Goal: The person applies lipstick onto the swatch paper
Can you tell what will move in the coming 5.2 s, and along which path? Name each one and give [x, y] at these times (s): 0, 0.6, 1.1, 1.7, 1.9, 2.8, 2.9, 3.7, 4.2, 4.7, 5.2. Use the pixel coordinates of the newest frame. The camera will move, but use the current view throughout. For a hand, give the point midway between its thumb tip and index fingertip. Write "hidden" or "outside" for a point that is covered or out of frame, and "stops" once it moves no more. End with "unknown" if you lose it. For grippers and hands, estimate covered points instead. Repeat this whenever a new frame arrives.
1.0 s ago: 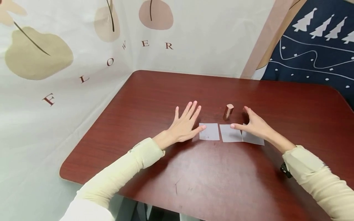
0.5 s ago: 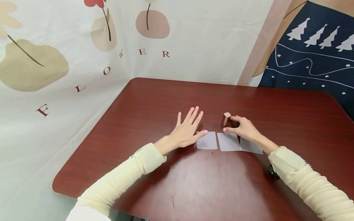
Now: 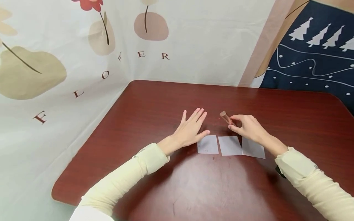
rose-gold lipstick tube: [231, 123] [229, 125] [248, 119] [245, 121] [241, 116] [230, 113] [230, 114] stops
rose-gold lipstick cap: [225, 116] hidden hidden [213, 121] stops
left hand: [204, 122] [216, 124] unknown
right hand: [225, 127] [223, 127] [245, 124] [241, 125] [238, 122] [228, 115] [228, 116] [230, 115] [230, 117] [230, 118] [229, 120]

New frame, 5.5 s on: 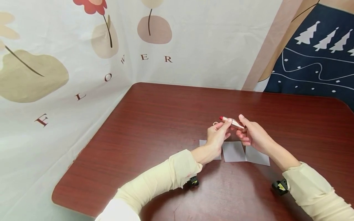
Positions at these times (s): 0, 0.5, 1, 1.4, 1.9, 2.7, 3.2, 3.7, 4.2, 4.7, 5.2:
rose-gold lipstick tube: [233, 123] [226, 129] [222, 134] [219, 136] [217, 136] [216, 137] [215, 138] [216, 139] [216, 140] [216, 141] [218, 142]
left hand: [228, 121] [198, 136] [200, 147] stops
right hand: [231, 124] [220, 132] [215, 136] [211, 139] [210, 138] [209, 139] [209, 140] [209, 140] [209, 141] [210, 142] [212, 144]

